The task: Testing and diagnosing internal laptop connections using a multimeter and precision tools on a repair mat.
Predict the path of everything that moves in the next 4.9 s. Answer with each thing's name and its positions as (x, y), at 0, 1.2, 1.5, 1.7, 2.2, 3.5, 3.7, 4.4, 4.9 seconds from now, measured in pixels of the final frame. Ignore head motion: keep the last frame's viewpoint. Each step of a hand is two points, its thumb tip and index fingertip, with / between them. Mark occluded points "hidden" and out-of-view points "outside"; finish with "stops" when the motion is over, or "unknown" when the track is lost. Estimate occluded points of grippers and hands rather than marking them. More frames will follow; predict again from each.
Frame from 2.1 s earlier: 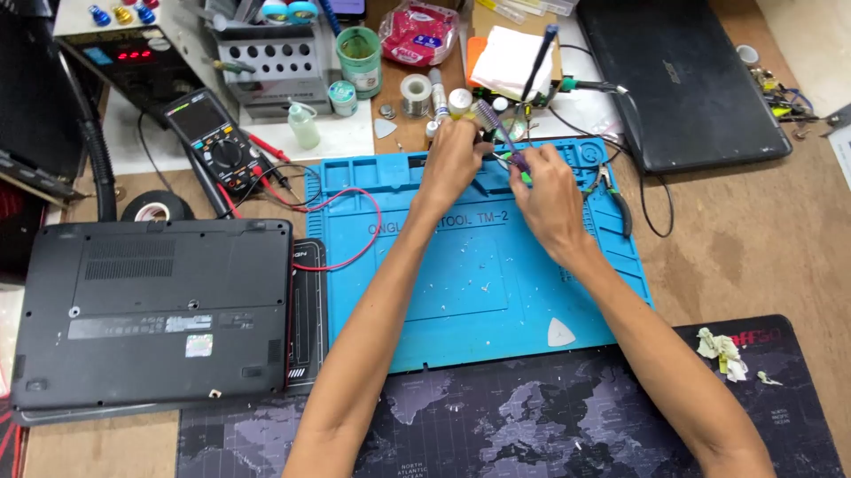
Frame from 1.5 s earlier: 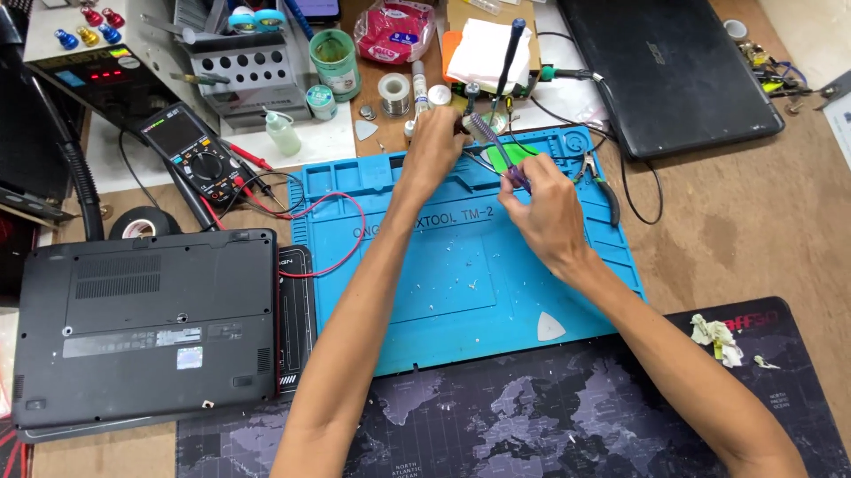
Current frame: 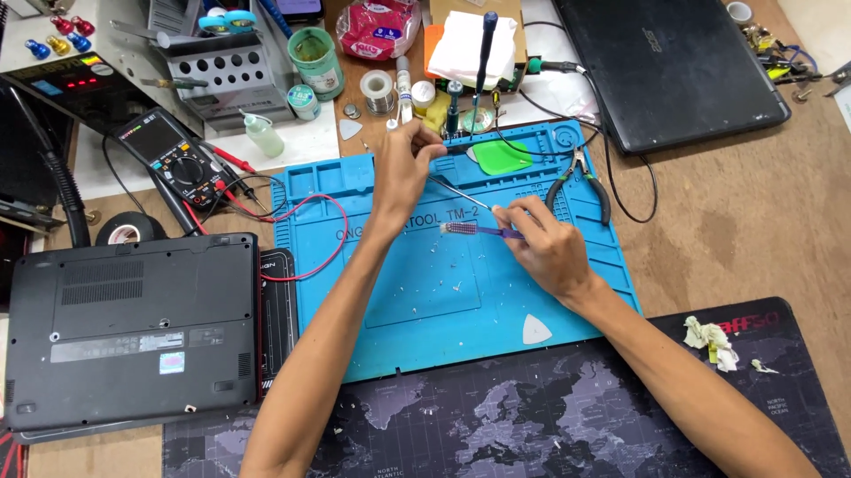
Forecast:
purple toothbrush: (484, 231) (341, 65) (241, 35) (229, 39) (217, 34) (389, 153) (385, 149) (345, 109) (357, 134)
thin silver metal tool: (467, 197) (301, 86) (206, 41) hidden hidden hidden hidden hidden hidden
black tweezers: (455, 149) (408, 158) (408, 158) (408, 158) (408, 158) (408, 158) (374, 146) (208, 83) (234, 43)
left hand: (447, 144)/(445, 141) (250, 115)/(261, 106) (196, 100)/(204, 93) (190, 102)/(200, 97) (191, 100)/(202, 101) (316, 194)/(319, 171) (307, 198)/(310, 179) (152, 79)/(146, 85) (188, 56)/(182, 58)
right hand: (503, 216)/(506, 222) (329, 57)/(349, 73) (203, 15)/(231, 31) (208, 24)/(221, 30) (222, 28)/(214, 25) (412, 164)/(413, 149) (409, 166)/(404, 144) (310, 138)/(314, 133) (329, 150)/(330, 147)

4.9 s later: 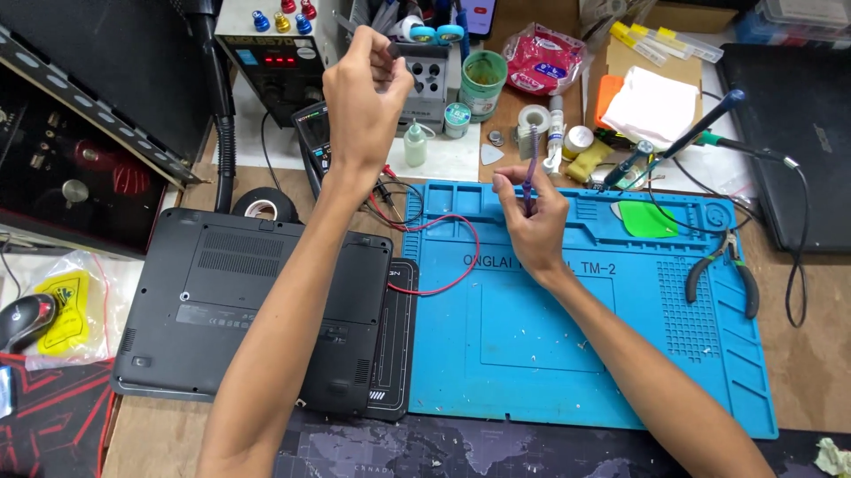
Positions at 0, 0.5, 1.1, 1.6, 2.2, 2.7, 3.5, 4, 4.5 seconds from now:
purple toothbrush: (531, 170) (525, 171) (525, 172) (523, 170) (717, 243) (726, 248) (777, 229) (775, 228) (764, 229)
black tweezers: (415, 50) (391, 13) hidden hidden hidden hidden hidden hidden hidden
grey triangular pry pick: (656, 412) (656, 412) (656, 412) (656, 412) (656, 412) (656, 412) (656, 412) (643, 415) (654, 365)
black soldering iron cable: (798, 276) (798, 276) (798, 276) (798, 276) (798, 276) (834, 247) outside stops
left hand: (402, 61)/(399, 63) (403, 30)/(397, 35) (414, 59)/(414, 45) (412, 61)/(426, 59) (535, 207)/(527, 213) (646, 223)/(646, 226) (640, 305)/(642, 306) (631, 450)/(656, 394) (654, 387)/(659, 383)
right hand: (497, 179)/(495, 175) (495, 184)/(495, 181) (495, 183)/(495, 179) (495, 181)/(495, 179) (728, 268)/(723, 242) (748, 270)/(746, 255) (817, 256)/(791, 251) (812, 256)/(787, 253) (795, 254)/(771, 249)

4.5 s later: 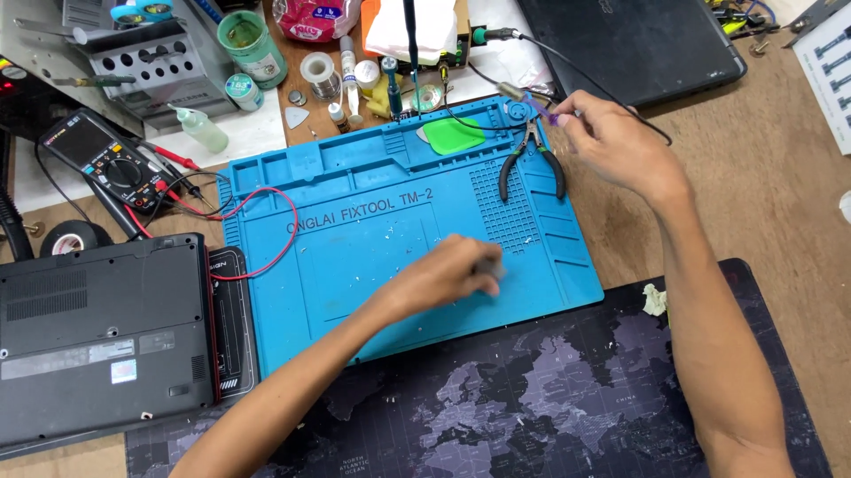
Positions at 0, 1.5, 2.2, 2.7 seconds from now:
purple toothbrush: (540, 108) (474, 183) (288, 135) (222, 21)
grey triangular pry pick: (489, 267) (418, 129) stops
black and green cutting pliers: (531, 155) (463, 235) (265, 164) (186, 64)
black soldering iron cable: (625, 106) (583, 141) stops
left hand: (492, 287)/(496, 282) (458, 249)/(460, 237) (267, 187)/(267, 168) (186, 96)/(186, 71)
right hand: (567, 123)/(556, 125) (484, 244)/(483, 232) (286, 175)/(278, 160) (218, 67)/(206, 53)

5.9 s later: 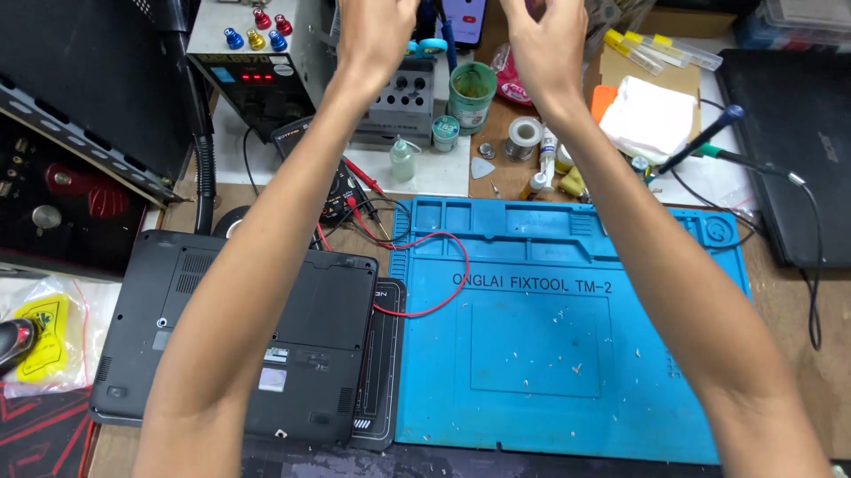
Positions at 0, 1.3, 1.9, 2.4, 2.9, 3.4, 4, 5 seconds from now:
purple toothbrush: hidden (604, 279) (641, 265) (627, 270) (552, 220) (493, 202) (509, 148) (501, 215)
small blue compartment lid: (488, 218) (488, 218) (488, 218) (488, 218) (488, 218) (483, 217) (491, 194) (481, 223)
left hand: outside/(426, 9) (485, 236)/(492, 234) (505, 222)/(505, 220) (462, 202)/(459, 201) (463, 194)/(470, 190) (457, 238)/(467, 244) (485, 213)/(486, 210) (460, 228)/(472, 216)
right hand: outside/(529, 23) (618, 294)/(602, 272) (654, 285)/(640, 260) (640, 291)/(624, 265) (532, 255)/(533, 245) (484, 242)/(485, 224) (493, 181)/(500, 180) (507, 235)/(502, 232)

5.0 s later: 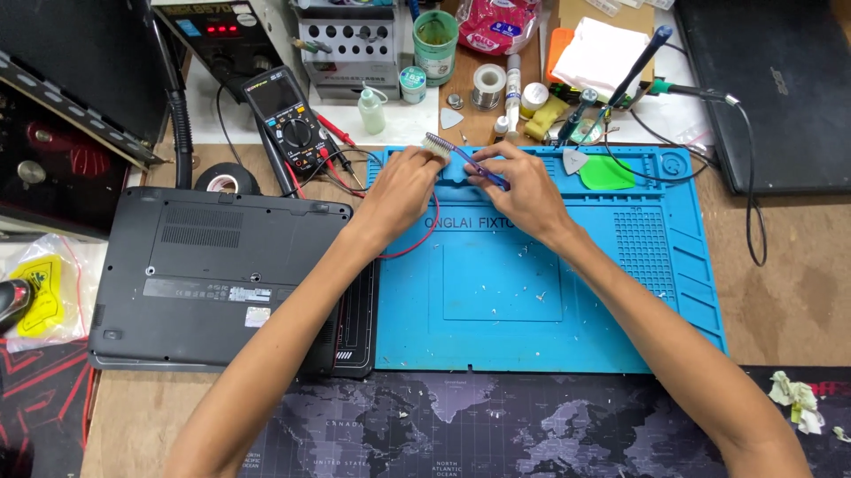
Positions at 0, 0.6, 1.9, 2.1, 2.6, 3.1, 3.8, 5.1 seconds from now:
purple toothbrush: (468, 159) (465, 167) (669, 215) (734, 207) (734, 152) (705, 140) (689, 139) (697, 137)
black soldering iron cable: (751, 219) (751, 219) (751, 219) (751, 219) (771, 219) (750, 220) (746, 219) (738, 222)
left hand: (432, 176)/(444, 165) (433, 185)/(446, 174) (493, 203)/(500, 186) (565, 218)/(573, 207) (642, 176)/(653, 174) (660, 169)/(656, 171) (654, 172)/(654, 169) (667, 175)/(664, 177)
right hand: (475, 178)/(470, 175) (475, 180)/(470, 176) (664, 241)/(662, 231) (726, 234)/(731, 228) (709, 182)/(712, 177) (685, 167)/(686, 162) (677, 171)/(679, 166) (682, 168)/(683, 174)

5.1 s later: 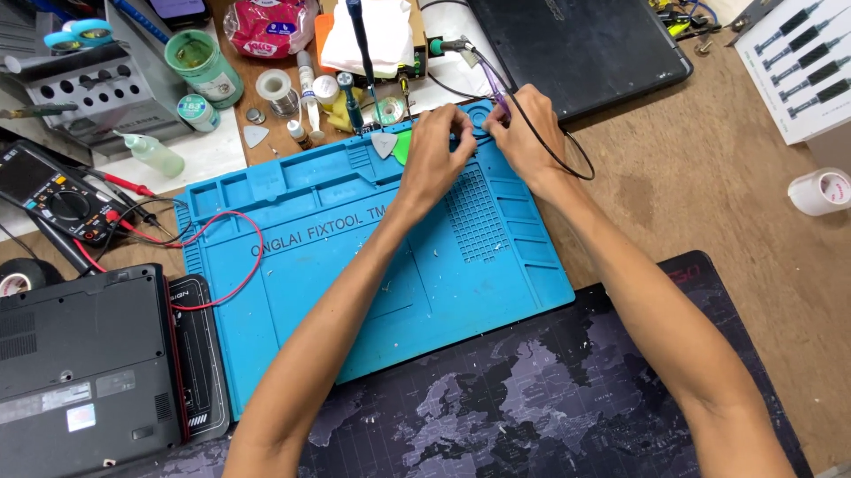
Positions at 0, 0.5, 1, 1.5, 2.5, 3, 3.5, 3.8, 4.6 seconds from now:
purple toothbrush: (493, 85) (490, 79) (503, 117) (395, 175) (263, 149) (283, 135) (256, 142) (266, 131) (371, 198)
small blue compartment lid: (266, 181) (266, 181) (266, 181) (266, 181) (266, 181) (253, 174) (246, 154) (249, 157) hidden
left hand: (469, 132)/(467, 134) (447, 127)/(444, 135) (415, 141)/(419, 151) (369, 210)/(376, 216) (265, 196)/(256, 183) (247, 180)/(259, 168) (226, 139)/(232, 138) (231, 145)/(238, 144) (275, 137)/(289, 132)
right hand: (492, 118)/(496, 123) (500, 115)/(509, 126) (473, 131)/(481, 144) (373, 208)/(373, 207) (270, 188)/(275, 188) (278, 176)/(280, 176) (265, 169)/(260, 170) (267, 172)/(264, 168) (384, 213)/(389, 203)

